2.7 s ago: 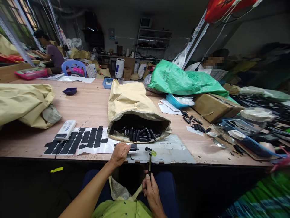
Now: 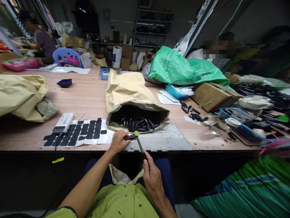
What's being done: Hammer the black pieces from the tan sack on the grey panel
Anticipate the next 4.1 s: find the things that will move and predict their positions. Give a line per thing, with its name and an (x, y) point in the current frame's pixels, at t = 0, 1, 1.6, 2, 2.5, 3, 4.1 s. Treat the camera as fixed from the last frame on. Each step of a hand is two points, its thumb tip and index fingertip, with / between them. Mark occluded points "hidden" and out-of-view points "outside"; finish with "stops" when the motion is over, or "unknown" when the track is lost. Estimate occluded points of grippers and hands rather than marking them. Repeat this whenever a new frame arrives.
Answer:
small hammer with yellow tip and black handle: (141, 148) (154, 149) (155, 150) (155, 149) (154, 150) (153, 149) (143, 151)
black plastic piece: (130, 138) (131, 138) (137, 163) hidden hidden hidden hidden
black plastic piece: hidden hidden hidden hidden (129, 129) (131, 138) (131, 139)
left hand: (130, 140)/(129, 138) (129, 140)/(129, 138) (135, 166)/(136, 162) (128, 132)/(128, 131) (129, 132)/(128, 131) (129, 140)/(130, 138) (130, 141)/(130, 139)
right hand: (144, 161)/(143, 151) (154, 159)/(152, 155) (155, 160)/(149, 162) (155, 160)/(149, 162) (154, 160)/(149, 162) (153, 163)/(150, 164) (147, 164)/(145, 161)

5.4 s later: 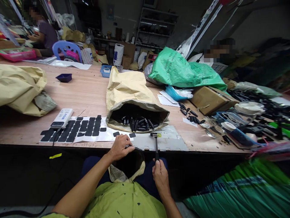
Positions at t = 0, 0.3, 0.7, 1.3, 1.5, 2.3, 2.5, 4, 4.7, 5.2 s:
small hammer with yellow tip and black handle: (157, 148) (157, 149) (156, 148) (156, 148) (153, 149) (143, 151) (144, 150) (157, 150) (158, 150) (150, 150)
black plastic piece: hidden hidden (132, 127) (132, 137) (132, 136) (130, 138) (131, 137) hidden hidden hidden
black plastic piece: hidden hidden hidden hidden hidden hidden hidden (132, 131) (136, 138) (134, 137)
left hand: (134, 147)/(132, 148) (137, 153)/(135, 147) (133, 128)/(131, 129) (130, 139)/(130, 136) (130, 139)/(130, 137) (130, 140)/(131, 137) (130, 140)/(131, 137) (136, 133)/(134, 131) (133, 139)/(133, 137) (132, 139)/(133, 136)
right hand: (157, 159)/(152, 160) (157, 160)/(152, 161) (157, 160)/(152, 160) (157, 160)/(153, 160) (155, 163)/(153, 160) (149, 165)/(148, 158) (149, 165)/(147, 157) (159, 161)/(153, 162) (159, 161)/(153, 163) (153, 164)/(151, 162)

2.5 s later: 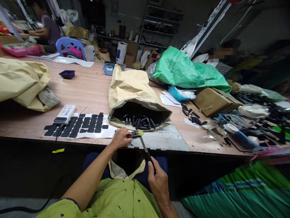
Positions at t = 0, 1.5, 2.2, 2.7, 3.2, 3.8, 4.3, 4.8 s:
small hammer with yellow tip and black handle: (145, 148) (158, 149) (158, 149) (151, 149) (146, 148) (145, 148) (160, 149) (160, 149)
black plastic piece: hidden (134, 130) (137, 136) (135, 135) (134, 134) (134, 134) (136, 136) hidden
left hand: (131, 138)/(133, 136) (137, 131)/(136, 130) (134, 138)/(134, 136) (133, 137)/(134, 134) (133, 137)/(135, 135) (133, 137)/(134, 135) (134, 138)/(134, 135) (138, 155)/(138, 150)
right hand: (149, 163)/(148, 156) (159, 160)/(153, 161) (159, 160)/(153, 161) (154, 163)/(151, 161) (152, 161)/(150, 157) (150, 161)/(148, 157) (160, 157)/(155, 160) (162, 158)/(154, 160)

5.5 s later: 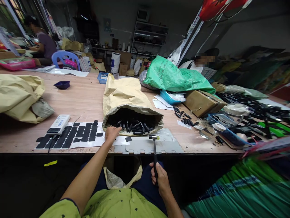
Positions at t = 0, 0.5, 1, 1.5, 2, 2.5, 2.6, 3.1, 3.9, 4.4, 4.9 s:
small hammer with yellow tip and black handle: (155, 153) (155, 153) (149, 153) (144, 152) (149, 151) (155, 153) (155, 153) (155, 153) (155, 153) (155, 153) (151, 152)
black plastic piece: hidden (130, 141) (130, 141) (130, 140) (130, 141) (132, 147) (134, 156) hidden hidden hidden hidden
left hand: (121, 126)/(120, 133) (128, 144)/(127, 142) (128, 142)/(128, 140) (128, 143)/(129, 140) (129, 143)/(129, 140) (131, 150)/(130, 148) (132, 157)/(131, 154) (133, 140)/(135, 137) (130, 139)/(130, 138) (125, 142)/(128, 139) (127, 142)/(128, 140)

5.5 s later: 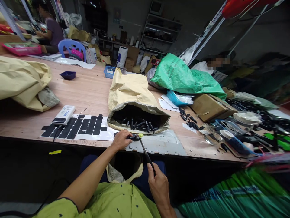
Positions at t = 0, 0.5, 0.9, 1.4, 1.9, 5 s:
small hammer with yellow tip and black handle: (146, 153) (148, 151) (159, 153) stops
left hand: (131, 140)/(133, 137) (131, 140)/(132, 137) (132, 143)/(133, 141) (134, 149)/(134, 143) (126, 183)/(122, 185) unknown
right hand: (148, 164)/(147, 163) (150, 163)/(148, 162) (158, 163)/(152, 165) stops

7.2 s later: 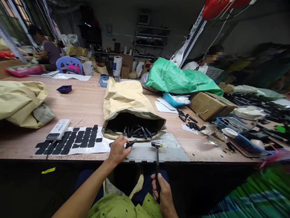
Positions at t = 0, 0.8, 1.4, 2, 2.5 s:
small hammer with yellow tip and black handle: (157, 162) (147, 165) (142, 165) (154, 165) (154, 165)
black plastic piece: (130, 144) (133, 148) (133, 148) (134, 148) (132, 173)
left hand: (128, 146)/(129, 144) (132, 150)/(133, 147) (132, 150)/(133, 148) (132, 150)/(133, 148) (130, 175)/(130, 172)
right hand: (158, 173)/(152, 178) (150, 179)/(148, 176) (146, 179)/(146, 174) (154, 177)/(150, 177) (155, 177)/(150, 178)

